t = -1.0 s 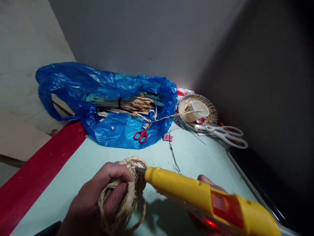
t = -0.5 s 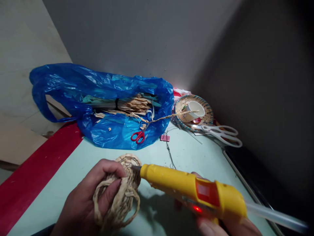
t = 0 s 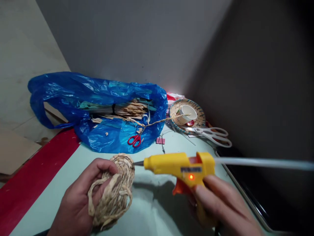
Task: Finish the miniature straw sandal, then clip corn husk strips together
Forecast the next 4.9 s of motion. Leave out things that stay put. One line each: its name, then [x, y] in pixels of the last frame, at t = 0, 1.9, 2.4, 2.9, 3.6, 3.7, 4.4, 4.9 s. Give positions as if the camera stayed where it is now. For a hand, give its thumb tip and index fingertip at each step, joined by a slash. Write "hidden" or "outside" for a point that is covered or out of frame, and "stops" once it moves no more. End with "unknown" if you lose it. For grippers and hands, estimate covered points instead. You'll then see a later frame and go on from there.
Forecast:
miniature straw sandal: [114, 191] [135, 214] [136, 216] [132, 220] [132, 219] [131, 220] [132, 221] [144, 211]
left hand: [118, 172]/[112, 172] [136, 207]/[136, 172] unknown
right hand: [195, 171]/[188, 187] [161, 201]/[153, 206] [158, 199]/[152, 205] [152, 203]/[149, 212] [148, 202]/[144, 192] [147, 203]/[142, 197] [147, 210]/[147, 206] [153, 184]/[153, 181]

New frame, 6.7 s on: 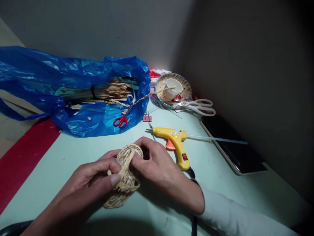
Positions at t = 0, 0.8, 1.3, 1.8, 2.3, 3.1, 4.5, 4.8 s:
miniature straw sandal: [124, 177] [120, 185] [110, 183] [111, 181] [113, 179] [113, 180] [116, 177] [116, 178]
left hand: [124, 170]/[123, 183] [116, 164]/[119, 166] [110, 155]/[112, 162] [112, 158]/[117, 163] [112, 161]/[116, 166] [112, 161]/[120, 164] [102, 150]/[107, 153] [107, 163]/[107, 158]
right hand: [132, 154]/[132, 155] [135, 155]/[132, 145] [136, 145]/[134, 149] [147, 128]/[150, 145] [135, 148]/[139, 157] [126, 165]/[125, 172] [146, 132]/[152, 151] [146, 128]/[155, 148]

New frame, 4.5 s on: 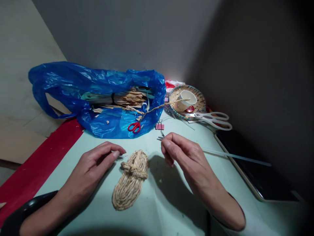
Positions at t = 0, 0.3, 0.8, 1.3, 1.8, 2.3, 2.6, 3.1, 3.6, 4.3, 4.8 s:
miniature straw sandal: [130, 180] [130, 181] [133, 182] [133, 181] [138, 170] [135, 169] [135, 169] [134, 164] [133, 165] [134, 163] [136, 162]
left hand: [120, 152]/[124, 155] [124, 165]/[124, 160] [131, 167]/[139, 163] [131, 167]/[137, 159] [121, 163]/[132, 173] [125, 168]/[129, 152] [124, 173]/[132, 151] [123, 159]/[133, 151] [123, 158]/[135, 152] [124, 156]/[131, 147] [123, 198]/[135, 181]
right hand: [163, 140]/[168, 159] [163, 137]/[171, 156] [155, 145]/[156, 150] [162, 138]/[171, 158] [165, 136]/[167, 150] [162, 152]/[157, 152] [156, 172]/[151, 173] [150, 179]/[143, 176] [146, 178]/[144, 186] [144, 179]/[144, 186] [147, 175]/[144, 184]

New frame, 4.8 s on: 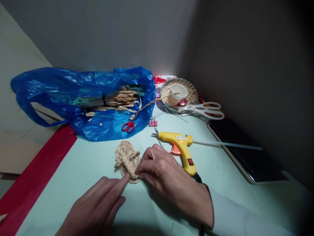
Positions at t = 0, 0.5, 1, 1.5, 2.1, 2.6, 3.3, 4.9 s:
miniature straw sandal: [128, 161] [128, 159] [129, 156] [129, 157] [130, 161] [130, 160] [125, 160] [138, 160]
left hand: [119, 197]/[130, 180] [124, 189]/[134, 177] unknown
right hand: [140, 173]/[138, 182] [142, 172]/[143, 181] [143, 173]/[142, 181] [147, 174]/[141, 181] [146, 157]/[147, 158] [147, 148]/[155, 162] [161, 133]/[157, 140] [149, 139]/[141, 135]

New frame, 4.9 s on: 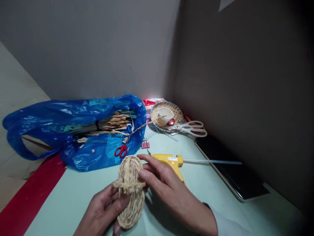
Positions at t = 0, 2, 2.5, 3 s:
miniature straw sandal: [130, 191] [126, 172] stops
right hand: [141, 167]/[133, 163] [163, 116]/[163, 112] [160, 122]/[158, 119] [158, 124]/[156, 121]

